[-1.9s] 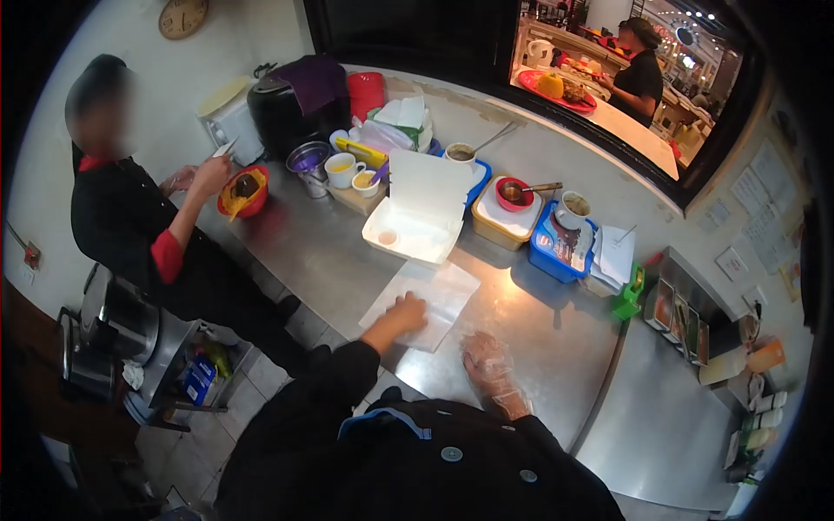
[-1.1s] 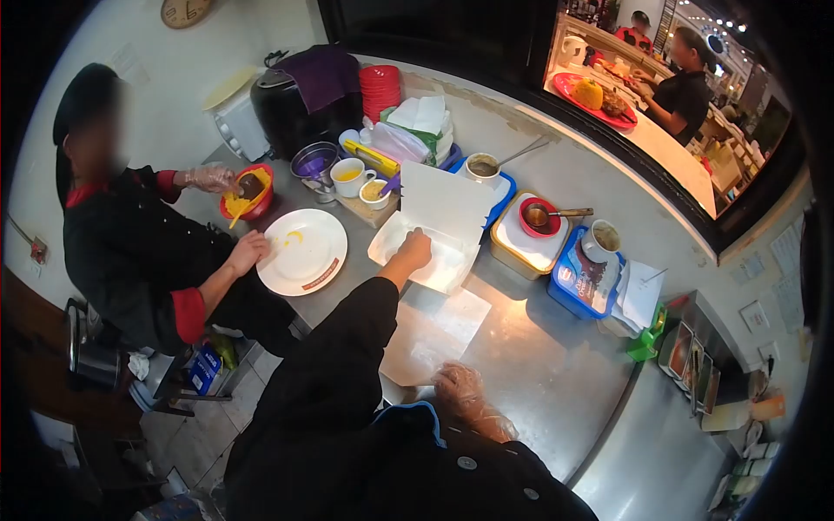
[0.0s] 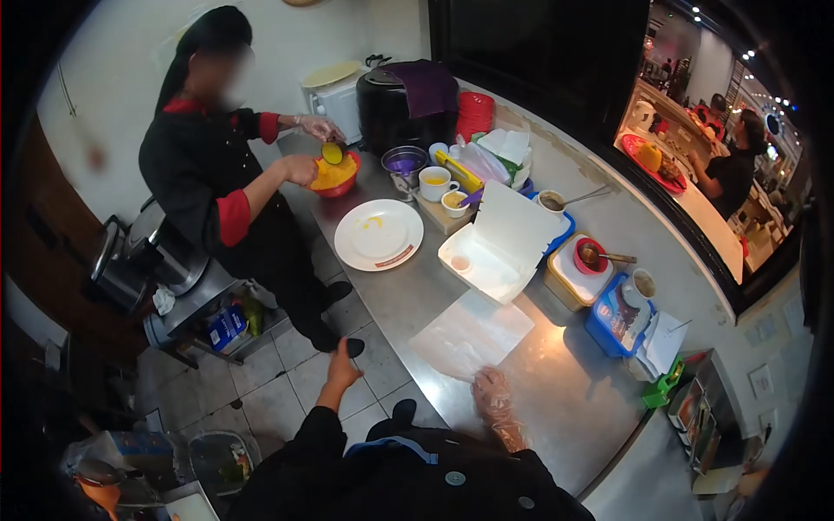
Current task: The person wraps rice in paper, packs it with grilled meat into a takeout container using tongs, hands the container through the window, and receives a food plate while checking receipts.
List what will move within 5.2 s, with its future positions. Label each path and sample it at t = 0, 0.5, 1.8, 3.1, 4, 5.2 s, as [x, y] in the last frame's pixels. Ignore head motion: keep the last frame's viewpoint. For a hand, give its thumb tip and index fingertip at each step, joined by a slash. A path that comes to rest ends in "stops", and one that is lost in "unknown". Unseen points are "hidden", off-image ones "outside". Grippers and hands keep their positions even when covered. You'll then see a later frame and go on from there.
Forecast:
left hand: [358, 359]/[346, 341] [423, 377]/[444, 363] [448, 383]/[455, 376] [450, 383]/[456, 375] [456, 390]/[466, 377] [459, 387]/[463, 378]
right hand: [476, 384]/[477, 379] [477, 385]/[478, 380] [476, 392]/[475, 386] [474, 395]/[471, 389] [478, 391]/[478, 385] [539, 396]/[544, 387]

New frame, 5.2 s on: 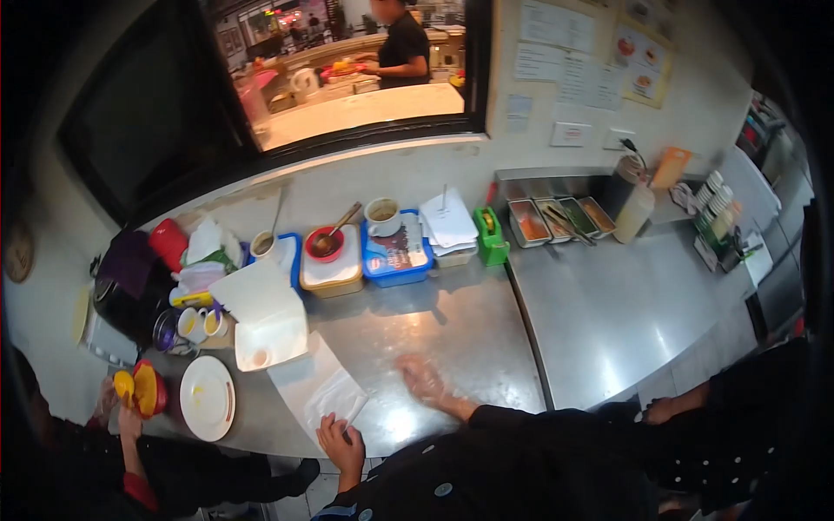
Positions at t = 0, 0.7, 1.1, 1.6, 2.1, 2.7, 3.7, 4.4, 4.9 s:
white wrapping paper: [319, 389] [320, 387] [315, 389] [322, 386] [327, 382] [320, 389] [289, 409] stops
left hand: [353, 431]/[346, 424] [352, 430]/[345, 424] [352, 431]/[338, 420] [363, 421]/[352, 407] [368, 417]/[344, 403] [360, 421]/[347, 407] [335, 432]/[327, 427] stops
right hand: [402, 372]/[396, 364] [573, 320]/[571, 317] [590, 290]/[588, 290] [600, 218]/[596, 212] [586, 211]/[585, 212] [569, 213]/[566, 211] [497, 262]/[492, 259] [424, 314]/[422, 313] [440, 327]/[436, 327]

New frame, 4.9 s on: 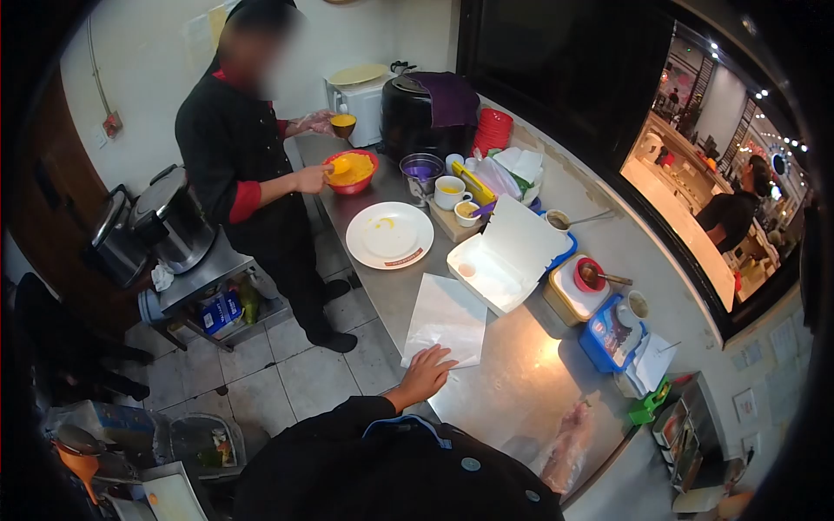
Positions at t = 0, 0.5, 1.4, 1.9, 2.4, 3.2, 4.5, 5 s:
white wrapping paper: [447, 322] [451, 325] [447, 345] [438, 317] [448, 311] [449, 339] [445, 346] [450, 339]
yellow rice mound: hidden hidden hidden [446, 317] [450, 315] [449, 343] [447, 352] [451, 346]
pinch of green garnish: [585, 402] [566, 398] [529, 368] [492, 340] [454, 311] [452, 341] stops
left hand: [445, 374]/[455, 363] [445, 376]/[451, 368] [443, 376]/[452, 369] [434, 363]/[439, 358] [423, 340]/[427, 335] [419, 375]/[419, 369] [418, 390]/[419, 385] [424, 346]/[423, 346]
right hand: [585, 410]/[582, 407] [567, 401]/[567, 399] [531, 372]/[530, 372] [463, 310]/[463, 308] [481, 339]/[469, 329] [480, 388]/[478, 382] [470, 363]/[460, 360] [472, 402]/[475, 360]

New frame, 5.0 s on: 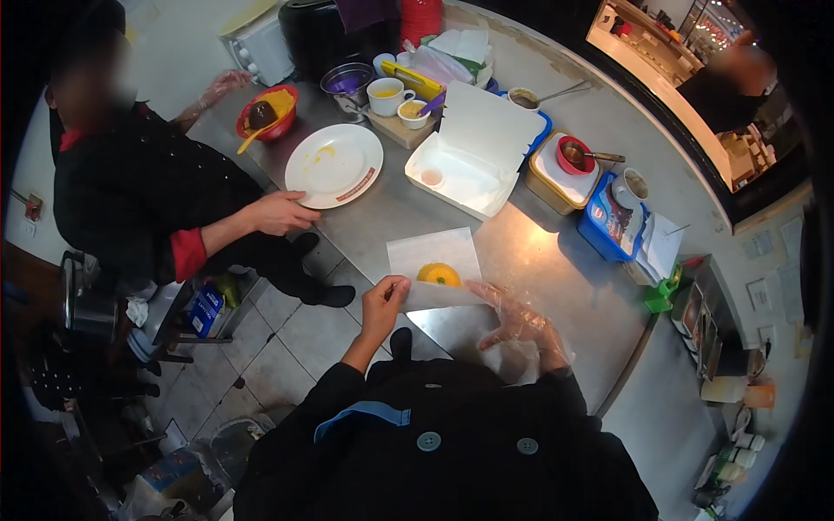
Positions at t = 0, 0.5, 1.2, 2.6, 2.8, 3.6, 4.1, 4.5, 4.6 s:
white wrapping paper: [435, 270] [434, 271] [440, 276] [443, 286] [440, 282] [435, 274] [440, 247] [455, 168] [458, 151]
yellow rice mound: [439, 276] [436, 275] [437, 270] [441, 285] [439, 281] [434, 272] [440, 246] [457, 175] [461, 160]
left hand: [408, 285]/[408, 284] [406, 278]/[403, 282] [433, 245]/[432, 242] [422, 306]/[418, 291] [416, 299]/[416, 286] [428, 292]/[419, 272] [429, 230]/[448, 231] [448, 168]/[458, 166] [445, 168]/[431, 149]
right hand: [482, 336]/[471, 287] [475, 272]/[477, 265] [450, 306]/[441, 286] [472, 292]/[467, 275] [464, 277]/[468, 262] [444, 291]/[454, 278] [456, 270]/[461, 239] [461, 180]/[467, 170] [462, 162]/[471, 152]

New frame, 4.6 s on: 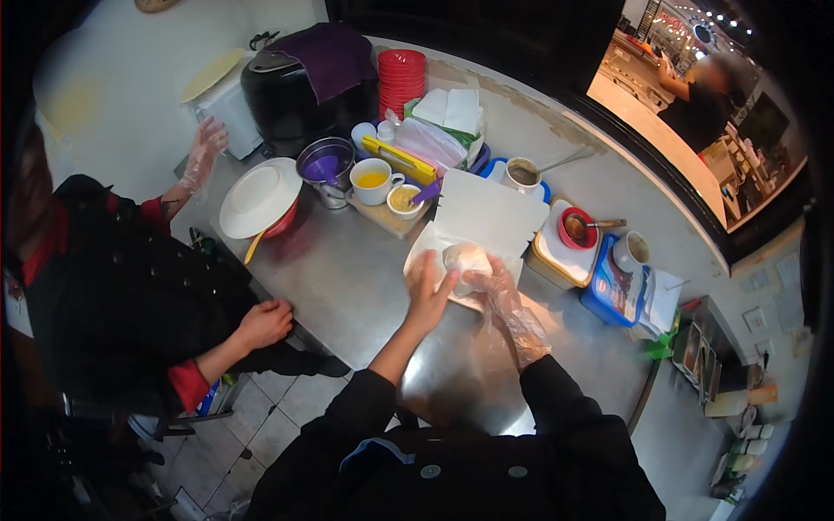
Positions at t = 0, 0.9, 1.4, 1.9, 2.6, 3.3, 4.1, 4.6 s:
white wrapping paper: [467, 264] [442, 252] stops
left hand: [450, 276]/[432, 253] [408, 308]/[391, 291] outside outside outside outside outside outside
right hand: [470, 273]/[475, 252] [482, 295]/[485, 276] outside outside unknown

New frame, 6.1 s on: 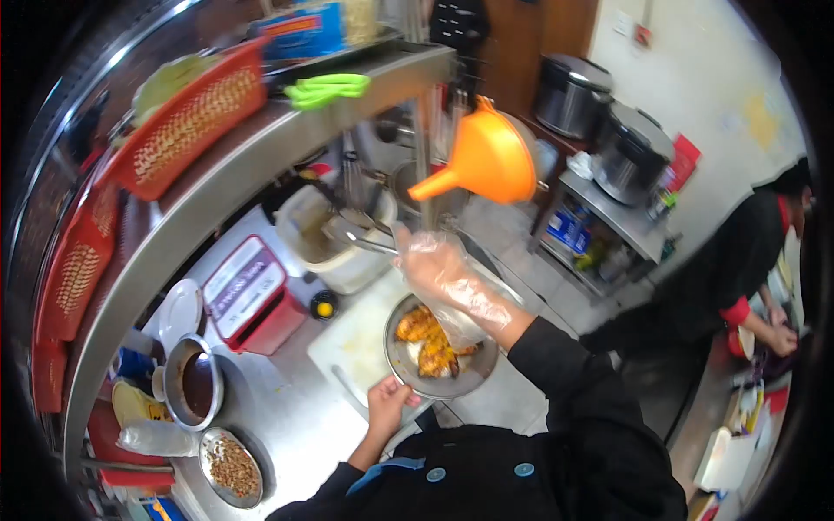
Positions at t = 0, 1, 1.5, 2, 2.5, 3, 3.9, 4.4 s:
round metal plate: [440, 344] [691, 436] [708, 447] [703, 426] [695, 416] [693, 418] [711, 415] [711, 415]
grilled chicken pieces: [431, 341] [714, 437] [733, 449] [740, 453] [739, 450] [736, 450] [733, 453] [727, 456]
metal tongs with spoon tips: [373, 242] [711, 466] [725, 470] [732, 471] [734, 467] [730, 466] [726, 464] [720, 464]
left hand: [408, 384]/[412, 382] [696, 415]/[695, 418] [721, 420]/[718, 422] [714, 403]/[713, 406] [705, 396]/[702, 400] [704, 399]/[695, 404] [709, 447]/[710, 452] [709, 448]/[711, 452]
right hand: [408, 254]/[413, 232] [706, 483]/[706, 480] [722, 476]/[716, 477] [730, 476]/[723, 481] [732, 473]/[726, 476] [729, 472]/[723, 475] [724, 466]/[720, 466] [719, 461]/[712, 461]

